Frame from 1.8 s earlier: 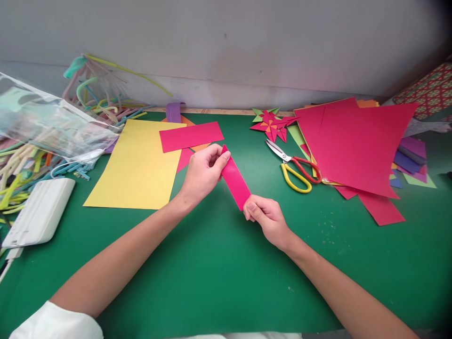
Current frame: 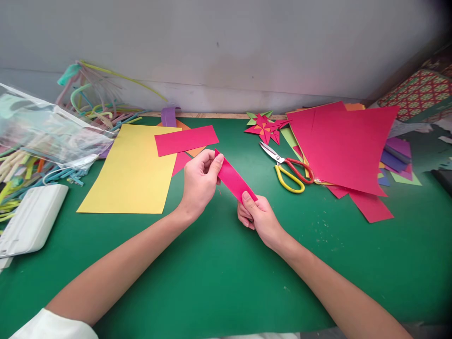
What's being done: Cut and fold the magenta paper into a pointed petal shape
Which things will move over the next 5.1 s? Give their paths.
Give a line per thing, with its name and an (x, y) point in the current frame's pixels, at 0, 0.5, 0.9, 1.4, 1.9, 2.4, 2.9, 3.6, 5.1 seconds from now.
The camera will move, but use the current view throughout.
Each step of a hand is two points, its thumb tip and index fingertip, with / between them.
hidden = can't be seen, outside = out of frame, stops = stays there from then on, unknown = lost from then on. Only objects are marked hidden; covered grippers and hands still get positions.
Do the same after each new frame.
folded magenta paper strip with pointed ends: (235, 182) (236, 181) (242, 175) (243, 175) (294, 164) (260, 203) (244, 184) (246, 179) (249, 178)
left hand: (226, 156)/(222, 168) (226, 156)/(223, 169) (241, 171)/(233, 178) (248, 177)/(246, 174) (239, 191)/(244, 184) (260, 195)/(253, 200) (241, 172)/(232, 185) (243, 175)/(240, 176) (241, 177)/(241, 173)
right hand: (243, 191)/(250, 214) (254, 186)/(257, 213) (262, 180)/(259, 196) (245, 195)/(251, 166) (283, 166)/(270, 162) (251, 189)/(255, 187) (250, 198)/(244, 190) (252, 197)/(254, 186) (265, 175)/(266, 185)

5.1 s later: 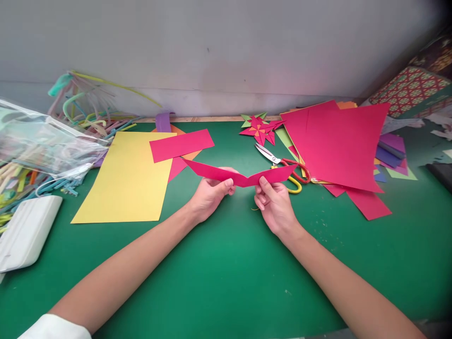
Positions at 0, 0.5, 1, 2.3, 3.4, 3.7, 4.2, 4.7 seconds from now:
folded magenta paper strip with pointed ends: (244, 181) (240, 180) (239, 181) (238, 192) (246, 187) stops
left hand: (236, 180)/(236, 176) (241, 181)/(237, 183) (235, 175)/(228, 175) (242, 180)/(236, 193) (249, 188)/(249, 185) (249, 188)/(250, 186) (253, 191)/(253, 189) (253, 192)/(251, 192)
right hand: (260, 177)/(262, 187) (257, 181)/(260, 185) (246, 192)/(252, 176) (246, 197)/(242, 197) (254, 183)/(257, 187) stops

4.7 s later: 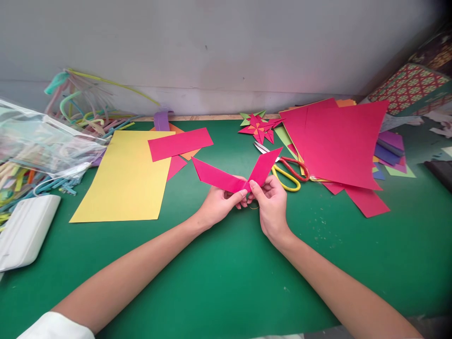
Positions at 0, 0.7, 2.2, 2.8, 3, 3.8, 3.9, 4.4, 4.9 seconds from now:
left hand: (252, 190)/(250, 190) (250, 188)/(244, 194) (244, 183)/(235, 191) (245, 184)/(237, 190) (245, 183)/(239, 189) (245, 184)/(236, 191) (245, 184)/(236, 192) (236, 178)/(238, 188) (245, 183)/(239, 187)
right hand: (251, 180)/(258, 187) (248, 183)/(252, 183) (246, 184)/(242, 189) stops

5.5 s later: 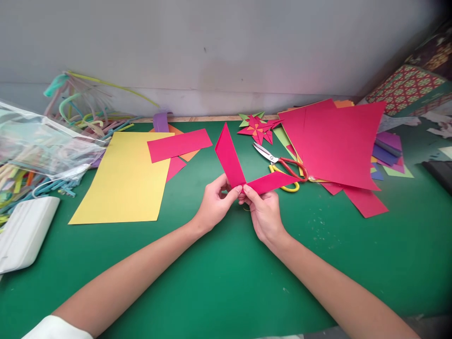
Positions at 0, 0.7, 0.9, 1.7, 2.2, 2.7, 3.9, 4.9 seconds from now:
left hand: (244, 186)/(242, 187) (245, 186)/(244, 187) (244, 186)/(244, 192) (241, 185)/(239, 192) (239, 182)/(233, 191) (240, 185)/(238, 193) (244, 187)/(241, 189) (243, 183)/(236, 191)

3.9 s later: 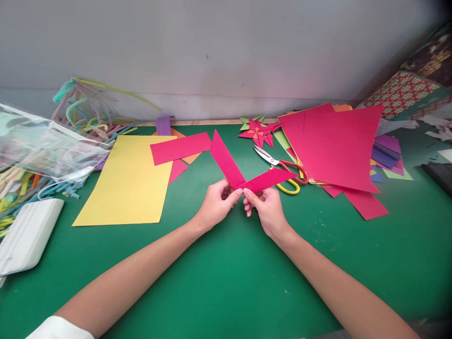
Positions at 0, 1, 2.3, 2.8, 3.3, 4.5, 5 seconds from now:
folded magenta paper strip with pointed ends: (245, 185) (243, 183) (244, 184) (244, 185) (243, 185) (235, 177) (230, 172)
left hand: (245, 189)/(242, 191) (244, 185)/(237, 193) (246, 189)/(237, 202) (246, 190)/(237, 201) (246, 189)/(238, 200) (235, 178)/(238, 196) (228, 175)/(232, 189)
right hand: (243, 189)/(244, 197) (249, 185)/(249, 191) (247, 186)/(247, 191) (247, 186)/(248, 191) (247, 186)/(246, 190) (269, 174)/(267, 170) (269, 186)/(268, 162)

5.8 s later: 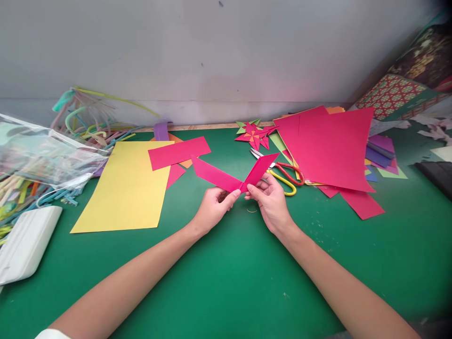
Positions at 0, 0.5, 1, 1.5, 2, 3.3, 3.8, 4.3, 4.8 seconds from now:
right hand: (247, 186)/(253, 179) (247, 186)/(252, 180) (246, 187)/(250, 182) (246, 187)/(250, 182) (246, 187)/(250, 182) (248, 191)/(250, 191) (248, 191)/(251, 197) (244, 193)/(247, 189) (245, 187)/(249, 183)

